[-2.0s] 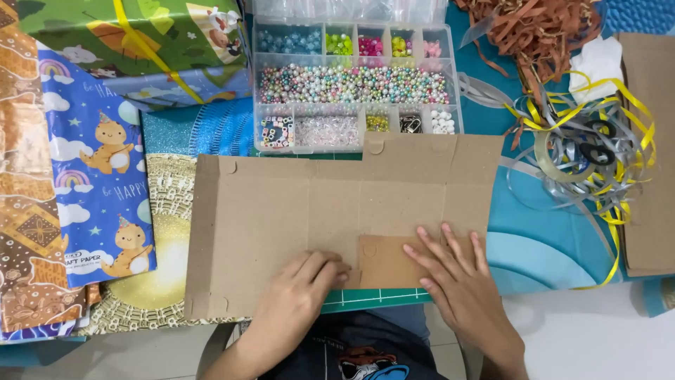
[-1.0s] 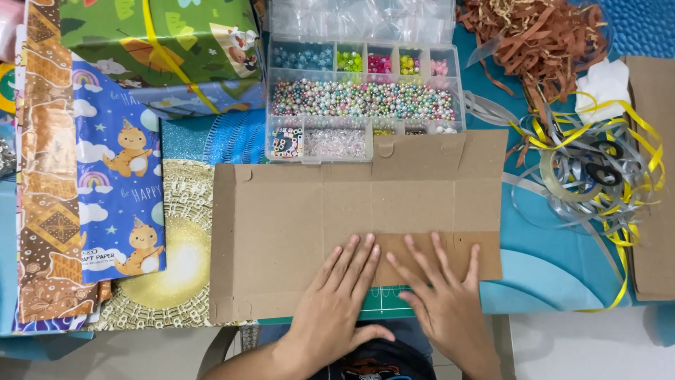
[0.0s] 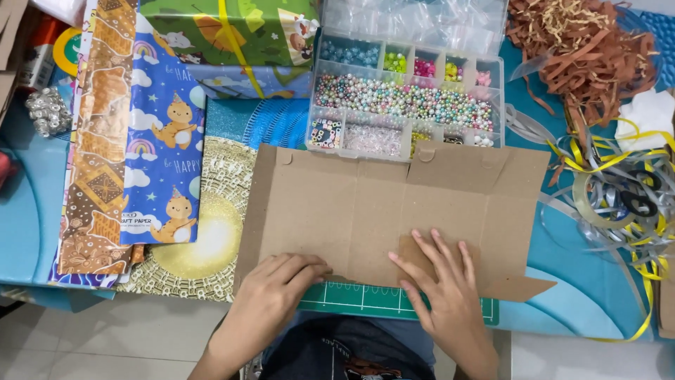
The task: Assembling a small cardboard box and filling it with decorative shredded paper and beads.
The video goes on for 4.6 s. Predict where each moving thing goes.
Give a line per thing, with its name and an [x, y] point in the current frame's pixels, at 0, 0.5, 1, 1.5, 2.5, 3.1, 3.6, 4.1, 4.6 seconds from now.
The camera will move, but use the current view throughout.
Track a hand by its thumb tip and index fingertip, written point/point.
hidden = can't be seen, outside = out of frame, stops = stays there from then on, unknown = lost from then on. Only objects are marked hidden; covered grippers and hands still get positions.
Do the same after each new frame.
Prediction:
brown cardboard box blank: [388, 222] [388, 222] [390, 221] [391, 222] [391, 227] [394, 235] [404, 235] stops
left hand: [310, 282]/[327, 270] [320, 280]/[339, 265] [312, 287]/[336, 270] [273, 314]/[283, 268] [253, 268]/[240, 229] [267, 266]/[247, 259] [265, 270]/[272, 231] [305, 284]/[288, 239] [280, 229]/[271, 211]
right hand: [402, 282]/[390, 253] [412, 295]/[384, 303] [375, 305]/[352, 278] [341, 334]/[324, 280] [342, 325]/[323, 280] [344, 338]/[324, 295] stops

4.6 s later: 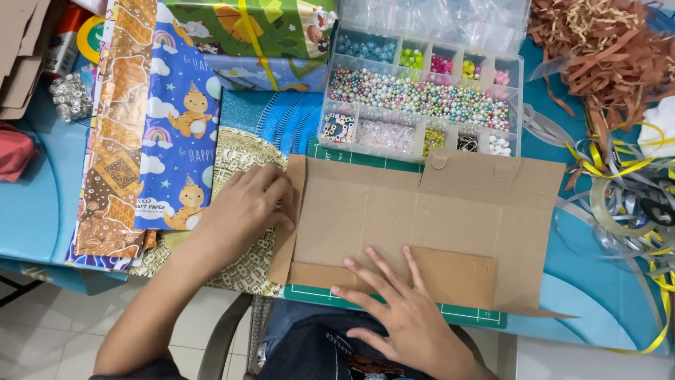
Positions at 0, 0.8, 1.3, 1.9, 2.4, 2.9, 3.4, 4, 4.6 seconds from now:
brown cardboard box blank: [416, 232] [415, 232] [414, 229] [410, 233] [410, 235] [409, 234] [409, 239] stops
left hand: [290, 222]/[283, 204] [291, 222]/[325, 161] [319, 276]/[321, 190] [369, 294]/[324, 189] [382, 294]/[345, 194] [381, 281]/[349, 192] [395, 263]/[375, 194] [400, 294]/[381, 224] [282, 213]/[288, 191]
right hand: [345, 332]/[331, 286] [308, 335]/[290, 274] [306, 333]/[297, 265] [413, 258]/[413, 221] [407, 265]/[404, 226] [390, 209]/[389, 180] [396, 233]/[385, 207] [390, 255]/[378, 208] [372, 290]/[366, 206]

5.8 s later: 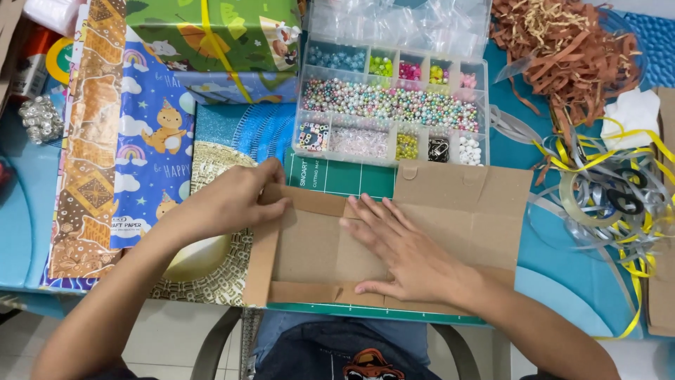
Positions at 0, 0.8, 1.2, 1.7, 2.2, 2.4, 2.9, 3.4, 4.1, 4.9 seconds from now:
brown cardboard box blank: [388, 245] [388, 246] [388, 244] [381, 242] [383, 245] [381, 245] [377, 247] [377, 251] [367, 244] [367, 248]
left hand: [282, 204]/[273, 191] [294, 188]/[326, 211] [364, 209]/[333, 214] [382, 281]/[383, 217] [372, 311]/[378, 240] [384, 313]/[382, 236] [376, 335]/[379, 241] [374, 341]/[377, 241] [378, 317]/[374, 234] [373, 312]/[401, 271]
right hand: [354, 294]/[338, 225] [333, 311]/[309, 285] [345, 295]/[341, 253] [387, 287]/[393, 242] [448, 190]/[449, 168] [441, 189]/[442, 172] [441, 198]/[456, 185] [452, 205]/[448, 194] [411, 280]/[433, 232] [417, 277]/[439, 263]

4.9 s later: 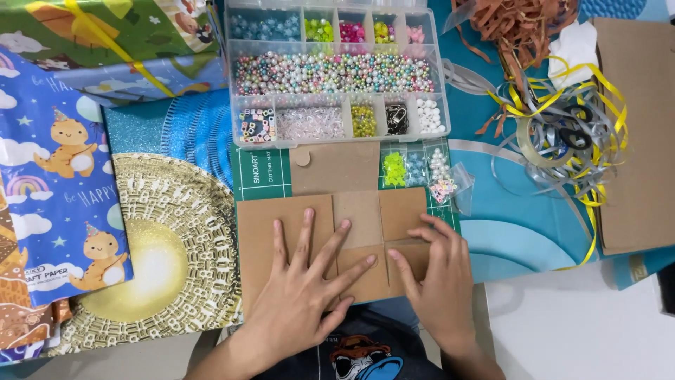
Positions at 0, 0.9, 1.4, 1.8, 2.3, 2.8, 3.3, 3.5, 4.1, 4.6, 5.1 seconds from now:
brown cardboard box blank: [337, 234] [344, 234] [347, 234] [338, 236] [337, 235] [335, 234] [334, 233] [333, 236] [330, 229] [333, 228] [343, 249]
left hand: [356, 300]/[377, 254] [367, 323]/[383, 260] [379, 329]/[390, 252] [387, 333]/[372, 235] [404, 319]/[396, 243] [403, 278]/[401, 228] [391, 286]/[401, 260] [394, 322]/[384, 315] [351, 267]/[337, 209] [352, 279]/[343, 212] [341, 344]/[315, 264]
right hand: [394, 253]/[413, 234] [403, 233]/[426, 201] [417, 235]/[434, 191] [387, 249]/[389, 188] [429, 301]/[410, 199] [444, 301]/[411, 201] [405, 262]/[398, 196] [368, 261]/[367, 203] [333, 288]/[353, 204] [327, 277]/[349, 197] [393, 265]/[396, 212]

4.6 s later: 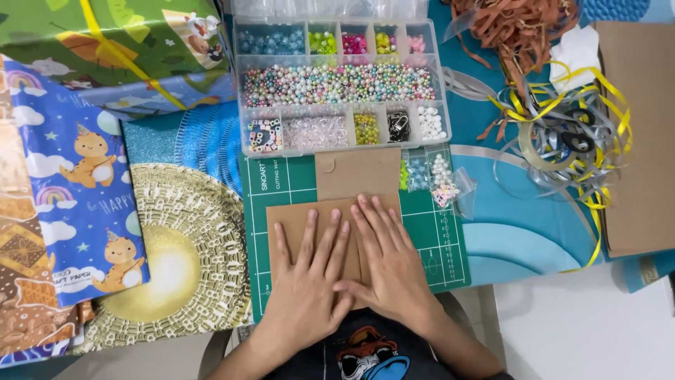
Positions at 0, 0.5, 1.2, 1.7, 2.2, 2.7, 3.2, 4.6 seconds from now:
brown cardboard box blank: [337, 239] [347, 259] [325, 259] [317, 262] [314, 261] [319, 262] [314, 259] [303, 260]
left hand: [357, 287]/[347, 223] [345, 350]/[321, 275] [374, 345]/[351, 260] [374, 333]/[337, 243] [364, 296]/[332, 203] [368, 305]/[340, 227] [369, 290]/[359, 284] [403, 285]/[425, 251]
right hand: [332, 286]/[353, 208] [395, 274]/[397, 224] [432, 230]/[434, 186] [405, 201]/[389, 187] [426, 217]/[388, 227] [430, 237]/[432, 185] [444, 298]/[456, 288] [411, 299]/[419, 296]

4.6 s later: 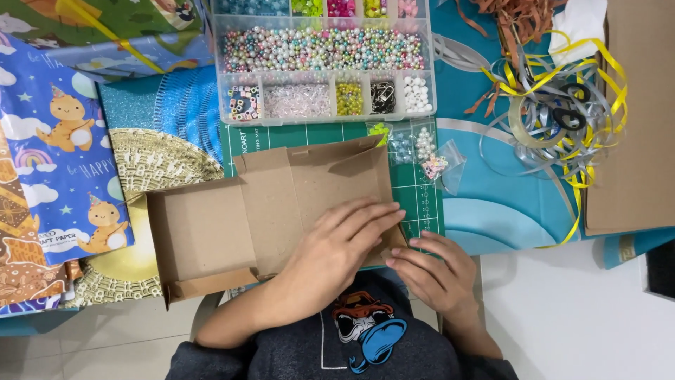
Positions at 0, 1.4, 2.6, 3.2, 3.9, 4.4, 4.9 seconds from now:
brown cardboard box blank: [283, 220] [276, 220] [279, 219] [307, 211] [306, 211] [330, 210] [331, 209]
left hand: [379, 245]/[401, 213] [375, 261]/[384, 253] [391, 292]/[389, 255] [350, 280]/[352, 237] [301, 274]/[281, 276] [342, 286]/[354, 261] [340, 281]/[341, 265]
right hand: [387, 259]/[395, 256] [386, 261]/[391, 273] [396, 249]/[401, 244] [414, 257]/[425, 249] [350, 279]/[354, 277] [351, 284]/[356, 286] [351, 286]/[354, 290]

